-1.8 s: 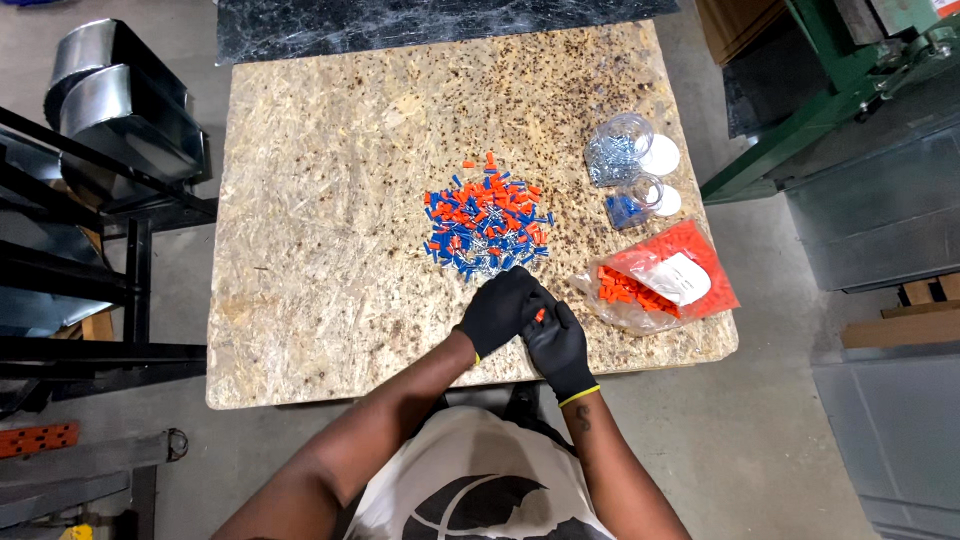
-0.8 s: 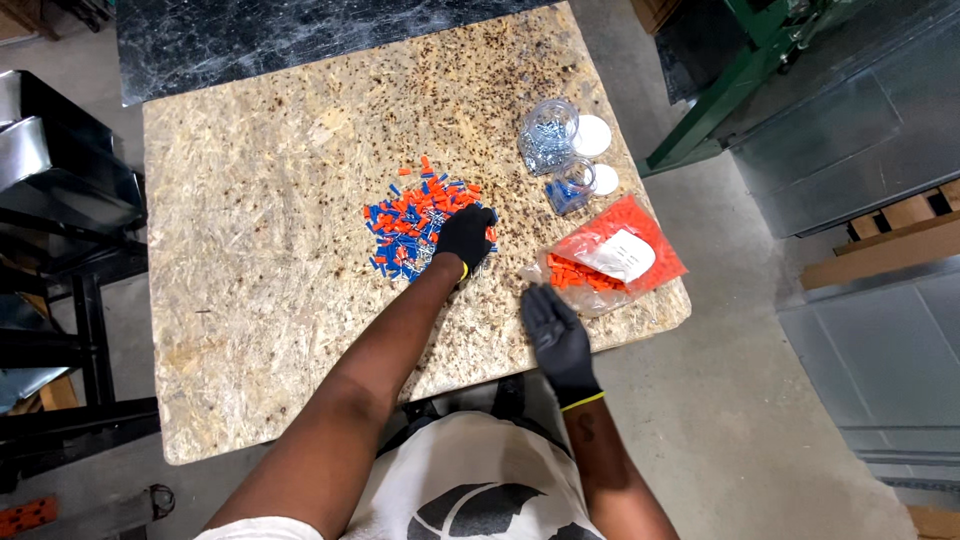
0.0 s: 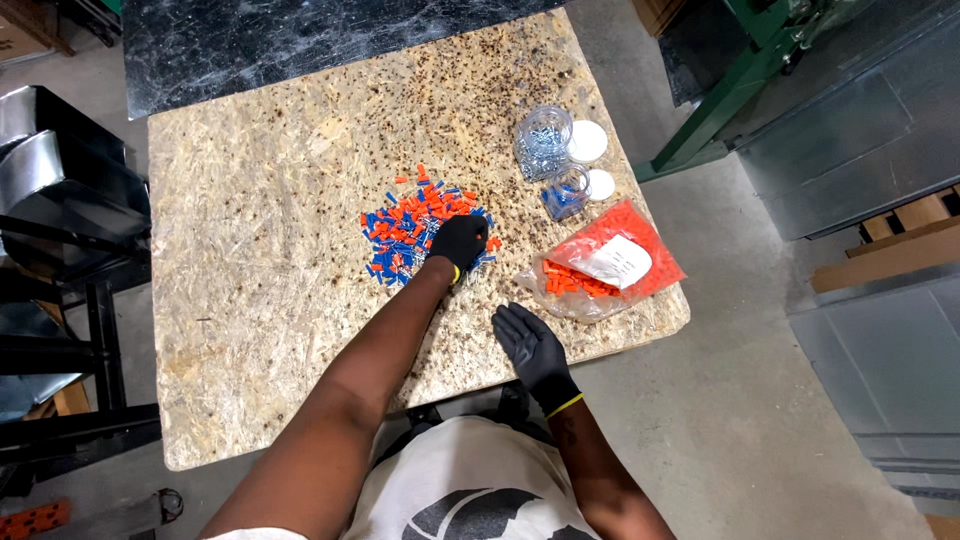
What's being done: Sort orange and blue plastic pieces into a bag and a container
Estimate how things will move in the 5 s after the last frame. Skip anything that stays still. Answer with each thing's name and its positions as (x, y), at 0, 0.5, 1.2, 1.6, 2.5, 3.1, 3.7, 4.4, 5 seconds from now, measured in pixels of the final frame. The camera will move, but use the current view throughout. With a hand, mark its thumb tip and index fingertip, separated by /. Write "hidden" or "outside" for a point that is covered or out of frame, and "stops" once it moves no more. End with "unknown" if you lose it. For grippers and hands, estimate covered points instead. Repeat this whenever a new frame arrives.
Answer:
few orange plastic pieces: hidden (479, 240) (458, 252) (489, 273) (541, 308) hidden hidden hidden hidden
left hand: (481, 241)/(482, 242) (479, 229)/(482, 227) (455, 241)/(465, 229) (452, 239)/(461, 238) (489, 246)/(494, 236) (511, 239)/(514, 243) (506, 242)/(511, 242) (564, 286)/(562, 264) (399, 264)/(378, 245)
right hand: (524, 315)/(510, 302) (517, 292)/(502, 278) (476, 269)/(471, 253) (486, 269)/(473, 254) (556, 293)/(539, 282) (622, 310)/(589, 290) (571, 333)/(541, 322) (564, 337)/(544, 325) (480, 307)/(465, 301)

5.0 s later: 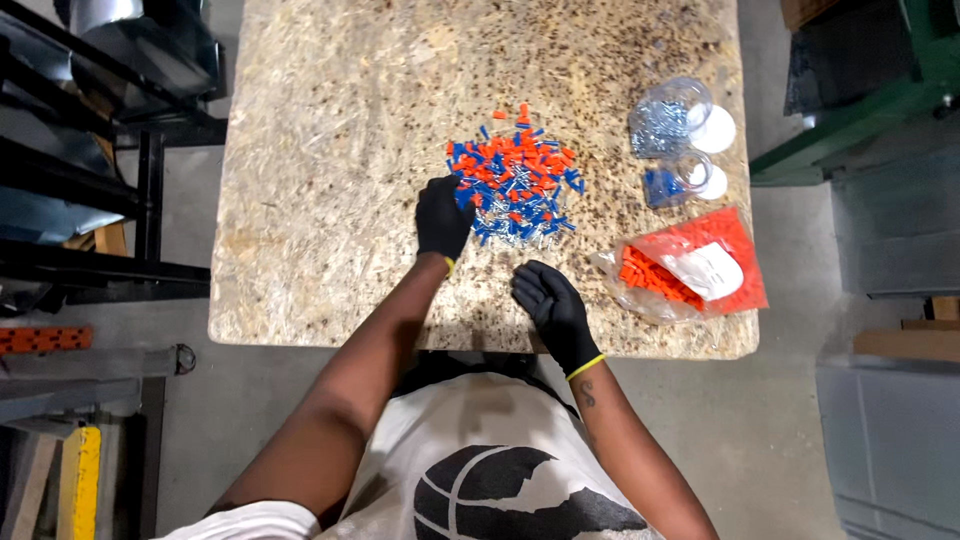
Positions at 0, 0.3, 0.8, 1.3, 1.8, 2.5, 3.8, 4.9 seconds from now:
handful of blue plastic pieces: hidden hidden hidden hidden (519, 262) (518, 285) stops
left hand: (472, 203)/(457, 177) (474, 197)/(464, 174) (467, 185)/(470, 178) (463, 190)/(463, 182) (472, 216)/(482, 201) (467, 189)/(471, 181) (464, 208)/(458, 190) (462, 224)/(465, 203)
right hand: (546, 273)/(531, 261) (529, 268)/(516, 257) (528, 269)/(514, 259) (522, 257)/(508, 246) (536, 248)/(518, 237) (533, 269)/(513, 260) (532, 268)/(510, 260) (533, 268)/(520, 255)

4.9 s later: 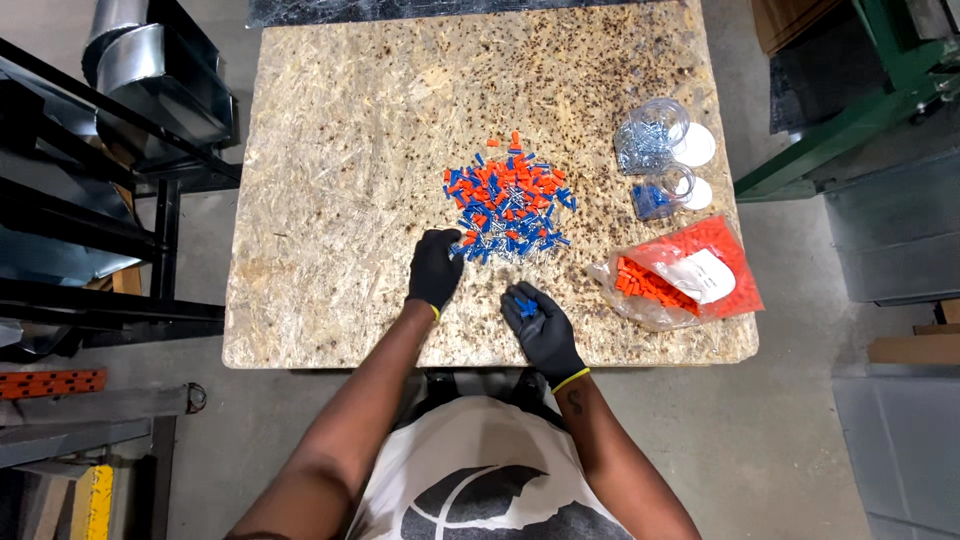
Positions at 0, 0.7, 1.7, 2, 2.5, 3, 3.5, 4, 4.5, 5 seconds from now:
handful of blue plastic pieces: (525, 306) (525, 309) (526, 307) (558, 278) (709, 178) (696, 174) hidden hidden hidden hidden
left hand: (462, 253)/(464, 233) (456, 242)/(460, 237) (523, 296)/(528, 285) (497, 283)/(503, 278) (491, 296)/(494, 294) (492, 292)/(493, 290) (475, 274)/(475, 261) (483, 248)/(485, 238) (472, 250)/(475, 244) (465, 250)/(466, 242)
right hand: (534, 292)/(520, 281) (533, 291)/(515, 284) (538, 290)/(519, 282) (573, 266)/(558, 252) (752, 163)/(718, 149) (735, 148)/(706, 144) (590, 223)/(582, 223) (516, 286)/(507, 281) (546, 248)/(539, 249) (565, 201)/(562, 185)

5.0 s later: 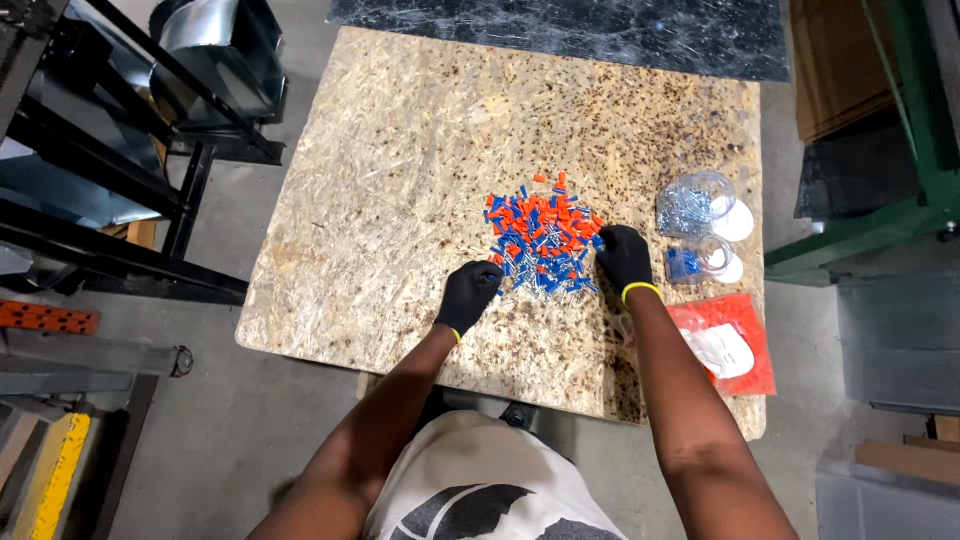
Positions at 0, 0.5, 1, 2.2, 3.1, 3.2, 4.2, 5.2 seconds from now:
few blue plastic pieces: (597, 241) hidden hidden (735, 260) (754, 261) (755, 262) (739, 247) hidden
left hand: (500, 277)/(503, 270) (501, 275)/(503, 269) (500, 276)/(503, 269) (660, 243)/(667, 237) (740, 171)/(744, 164) (741, 178)/(746, 171) (678, 208)/(684, 201) (610, 253)/(612, 255)
right hand: (601, 248)/(601, 232) (592, 247)/(591, 246) (593, 261)/(593, 250) (733, 265)/(744, 262) (749, 265)/(759, 262) (749, 266)/(759, 263) (738, 253)/(744, 245) (627, 317)/(622, 309)

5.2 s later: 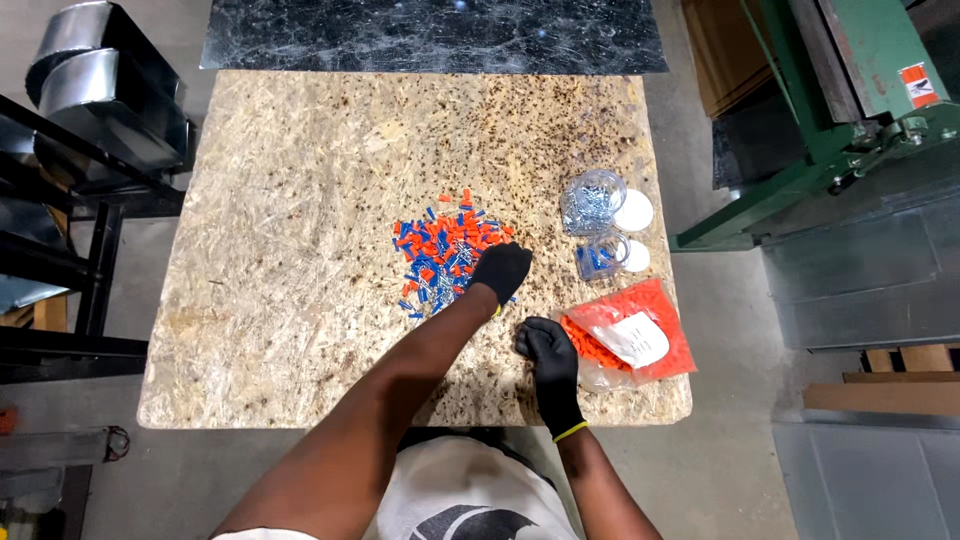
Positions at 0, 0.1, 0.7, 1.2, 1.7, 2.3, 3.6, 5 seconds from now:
handful of orange plastic pieces: hidden hidden hidden hidden hidden hidden (493, 311) (520, 290)
left hand: (520, 262)/(523, 264) (519, 261)/(522, 261) (571, 244)/(571, 231) (607, 235)/(609, 221) (462, 277)/(467, 271) (447, 265)/(443, 263) (452, 234)/(457, 230) (453, 252)/(450, 232)
right hand: (533, 327)/(529, 320) (533, 327)/(529, 319) (542, 331)/(538, 321) (553, 342)/(548, 331) (505, 332)/(503, 323) (465, 307)/(459, 297) (499, 295)/(485, 288) (534, 281)/(517, 266)

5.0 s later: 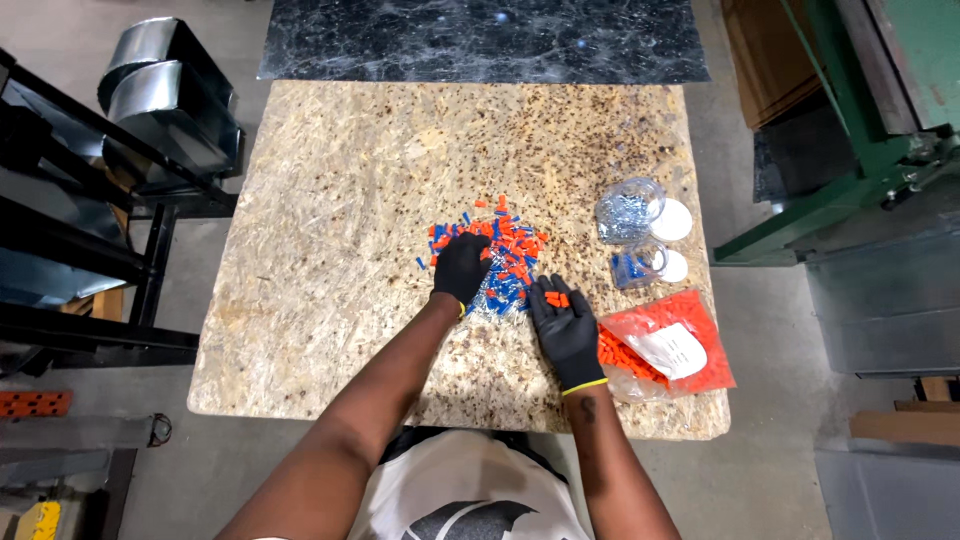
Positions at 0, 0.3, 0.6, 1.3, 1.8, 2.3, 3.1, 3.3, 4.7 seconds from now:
clear bag of orange pieces: (662, 347) (662, 347) (662, 347) (662, 347) (665, 344) (660, 344) (627, 338) (634, 344) (634, 344)
handful of orange plastic pieces: (557, 299) (548, 303) (568, 301) (668, 311) hidden hidden hidden hidden hidden
left hand: (491, 259)/(489, 239) (500, 253)/(499, 245) (547, 284)/(548, 267) (525, 307)/(532, 302) (546, 346)/(546, 340) (596, 346)/(585, 354) (559, 347)/(549, 352) (553, 362)/(552, 354) (503, 310)/(506, 297)
right hand: (571, 289)/(555, 275) (562, 292)/(547, 278) (586, 288)/(571, 274) (698, 296)/(676, 295) (618, 341)/(625, 349) (640, 335)/(636, 344) (669, 343)/(665, 335) (619, 362)/(614, 352) (525, 314)/(513, 303)

